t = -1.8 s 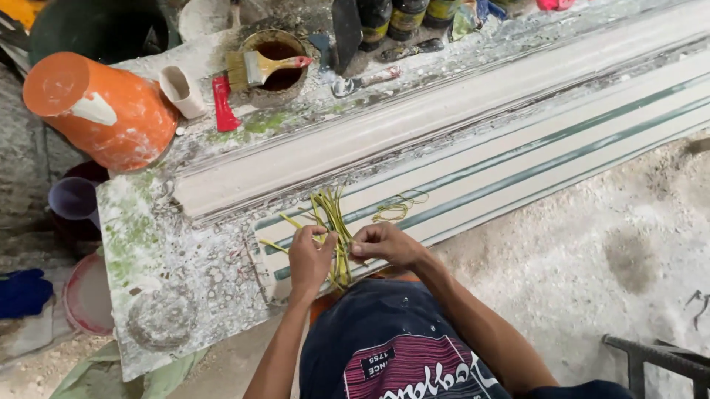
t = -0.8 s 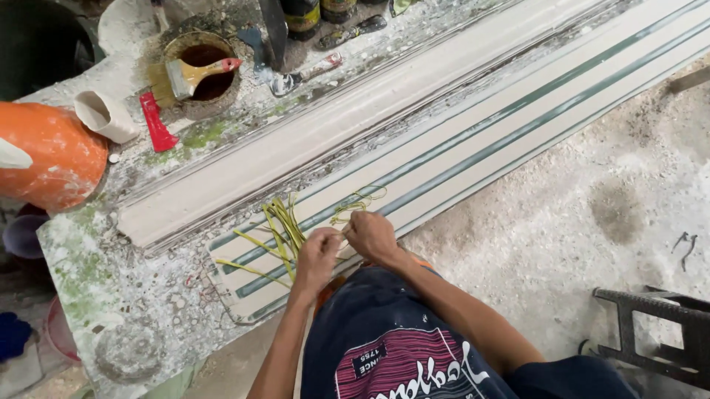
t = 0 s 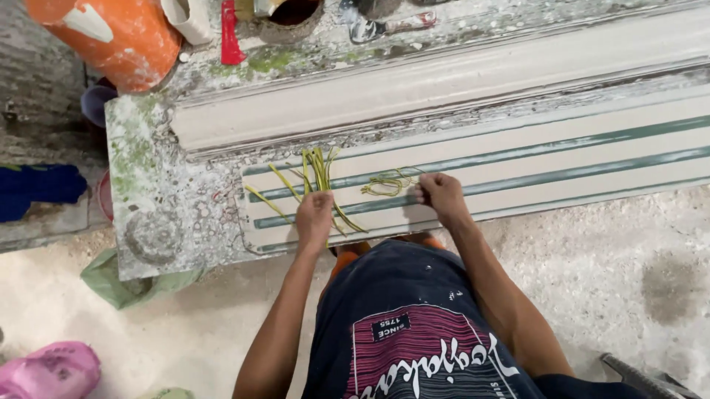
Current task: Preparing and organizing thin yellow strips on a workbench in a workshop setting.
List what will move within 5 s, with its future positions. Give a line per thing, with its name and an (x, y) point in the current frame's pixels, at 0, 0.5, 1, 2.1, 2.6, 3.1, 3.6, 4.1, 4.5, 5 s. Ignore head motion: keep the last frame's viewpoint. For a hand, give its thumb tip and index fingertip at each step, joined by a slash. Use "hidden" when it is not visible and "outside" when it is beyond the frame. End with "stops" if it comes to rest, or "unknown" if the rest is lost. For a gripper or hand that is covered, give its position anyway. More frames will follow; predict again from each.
thin yellow strip: (270, 204) (268, 204) (260, 199) (355, 227) (341, 178) (341, 212) (351, 236) (366, 234) (365, 230) (373, 228)
left hand: (328, 193)/(327, 197) (285, 215)/(278, 222) (279, 215)/(280, 222) (353, 249)/(351, 242) (345, 260)/(352, 254) (331, 252)/(335, 245) (350, 241)/(329, 217) (353, 231)/(355, 225) (349, 228)/(355, 226) (370, 217)/(363, 221)
right hand: (419, 177)/(419, 180) (428, 170)/(433, 173) (379, 183)/(382, 186) (351, 203)/(338, 218) (349, 171)/(345, 177) (362, 210)/(360, 215) (370, 232)/(371, 237) (375, 234)/(374, 236) (377, 225)/(369, 219) (377, 228)/(376, 222)

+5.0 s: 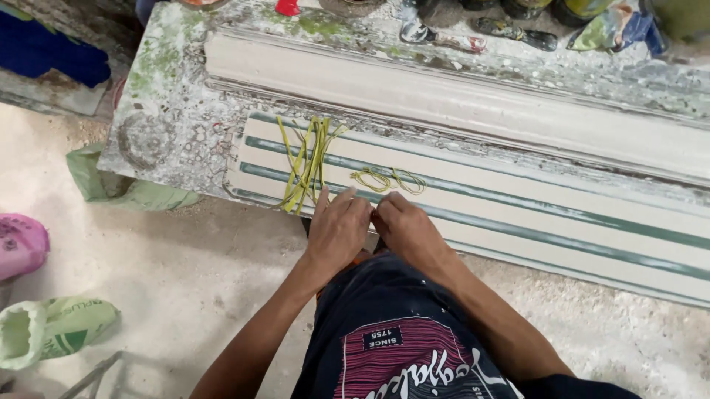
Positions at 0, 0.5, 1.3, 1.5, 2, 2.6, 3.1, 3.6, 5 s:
thin yellow strip: (373, 219) (377, 226) (387, 216) (389, 220) (387, 227) (384, 214) (402, 204) (382, 209) (402, 199)
left hand: (374, 208)/(366, 210) (370, 204)/(355, 200) (374, 215)/(379, 204) (385, 223)/(383, 206) (378, 227)/(379, 229) (377, 205)/(380, 212) (404, 218)/(397, 218) (369, 187)/(364, 191) (403, 214)/(397, 219)
right hand: (376, 221)/(378, 215) (381, 219)/(379, 214) (390, 214)/(390, 215) (391, 219)/(390, 214) (399, 227)/(394, 221) (378, 245)/(368, 225) (394, 203)/(405, 194) (387, 212)/(389, 221) (413, 188)/(415, 198)

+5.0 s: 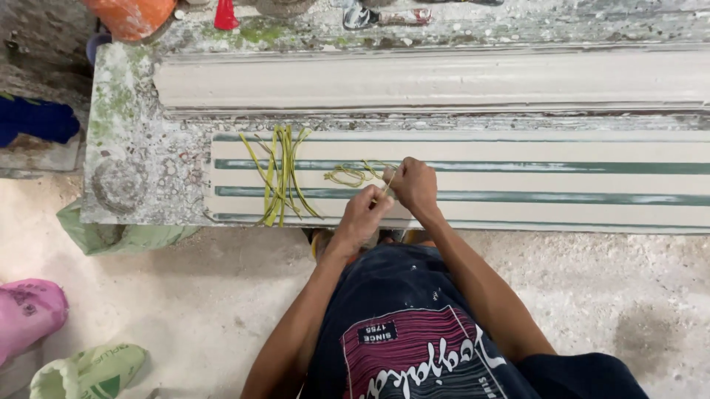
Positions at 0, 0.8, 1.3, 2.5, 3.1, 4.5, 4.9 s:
thin yellow strip: (387, 185) (396, 188) (393, 165) hidden (411, 149) stops
thin yellow strip: (256, 161) (256, 161) (256, 161) (404, 140) (383, 172) (378, 187) (376, 187)
left hand: (390, 200)/(386, 206) (406, 200)/(398, 208) (361, 178)/(357, 182) (366, 205)/(371, 204) (374, 182)/(364, 170) (373, 187)/(371, 198) (379, 190)/(352, 178)
right hand: (398, 172)/(402, 181) (399, 171)/(406, 174) (408, 166)/(408, 169) (408, 142)/(400, 145) (397, 186)/(394, 187) (378, 195)/(372, 190) (380, 192)/(377, 189)

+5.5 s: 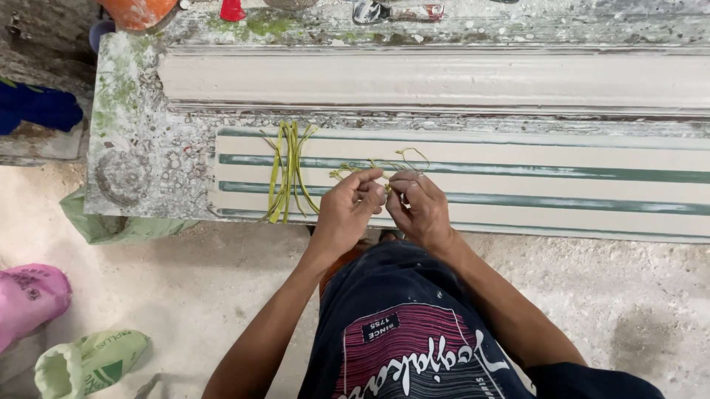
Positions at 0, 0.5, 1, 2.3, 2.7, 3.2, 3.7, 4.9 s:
thin yellow strip: (386, 188) (382, 192) (372, 201) (374, 202) (377, 192) (373, 188) (384, 194) (390, 183)
left hand: (381, 188)/(380, 172) (374, 193)/(375, 194) (364, 186)/(363, 182) (359, 181)/(359, 188) (358, 189)/(352, 192) (359, 187)/(356, 195) (380, 205)/(377, 208) (390, 191)/(396, 193)
right hand: (388, 188)/(388, 186) (391, 188)/(388, 184) (380, 203)/(399, 207) (383, 204)/(388, 211) (388, 201)/(387, 204) (385, 191)/(387, 192) (381, 184)/(388, 179) (395, 182)/(399, 193)

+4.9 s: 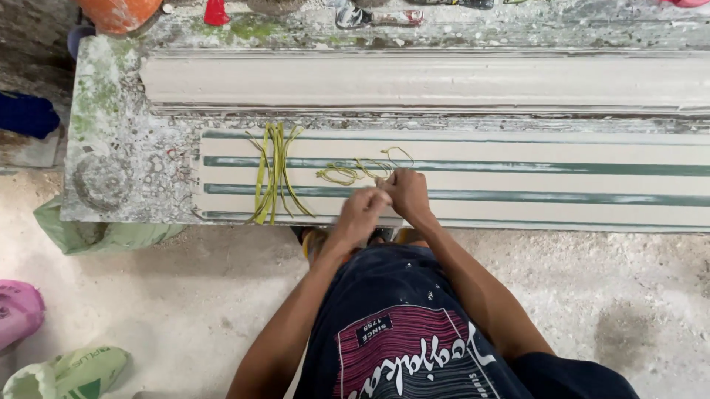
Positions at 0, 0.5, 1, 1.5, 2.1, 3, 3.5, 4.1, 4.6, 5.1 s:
thin yellow strip: (383, 184) (370, 194) (396, 181) (398, 173) (392, 163) stops
wide yellow strip: hidden hidden hidden (291, 173) (297, 173) (376, 218) (380, 218) (381, 223) (364, 227) (374, 214)
left hand: (382, 193)/(387, 195) (365, 189)/(364, 198) (325, 187)/(324, 188) (302, 197)/(299, 213) (286, 191)/(288, 197) (355, 212)/(353, 202) (377, 185)/(368, 177) (368, 190)/(368, 197) (381, 197)/(379, 202) (375, 177)/(373, 183)
right hand: (386, 184)/(390, 195) (377, 196)/(387, 199) (404, 173)/(402, 180) (417, 176)/(417, 183) (360, 193)/(364, 196) (370, 183)/(375, 191) (376, 191)/(376, 192) (376, 189)/(376, 184) (380, 192)/(382, 190) (387, 179)/(402, 175)

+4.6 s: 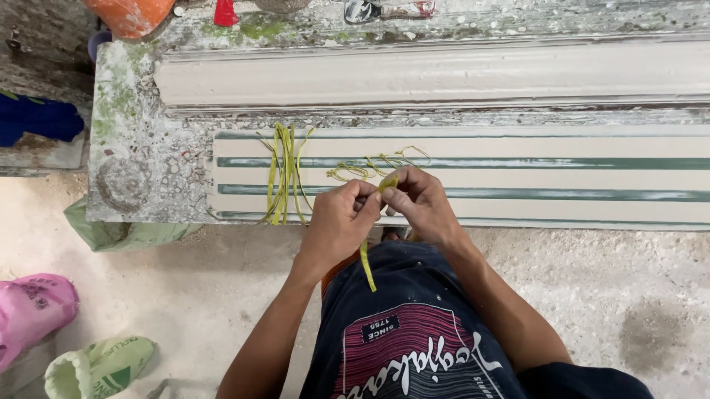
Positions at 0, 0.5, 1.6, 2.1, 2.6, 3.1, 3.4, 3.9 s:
wide yellow strip: (368, 227) (377, 215) (382, 217) (417, 169) (411, 167) (384, 168) (386, 168) (377, 176)
left hand: (382, 199)/(381, 203) (374, 179)/(373, 185) (371, 183)/(368, 185) (277, 152)/(288, 152) (321, 152)/(322, 150) (379, 172)/(378, 167) (379, 177)/(377, 175) (354, 163)/(358, 163)
right hand: (383, 192)/(385, 190) (389, 179)/(404, 175) (383, 182)/(383, 189) (455, 139)/(450, 148) (412, 156)/(416, 164) (388, 176)/(388, 172) (389, 177)/(388, 182) (397, 175)/(394, 184)

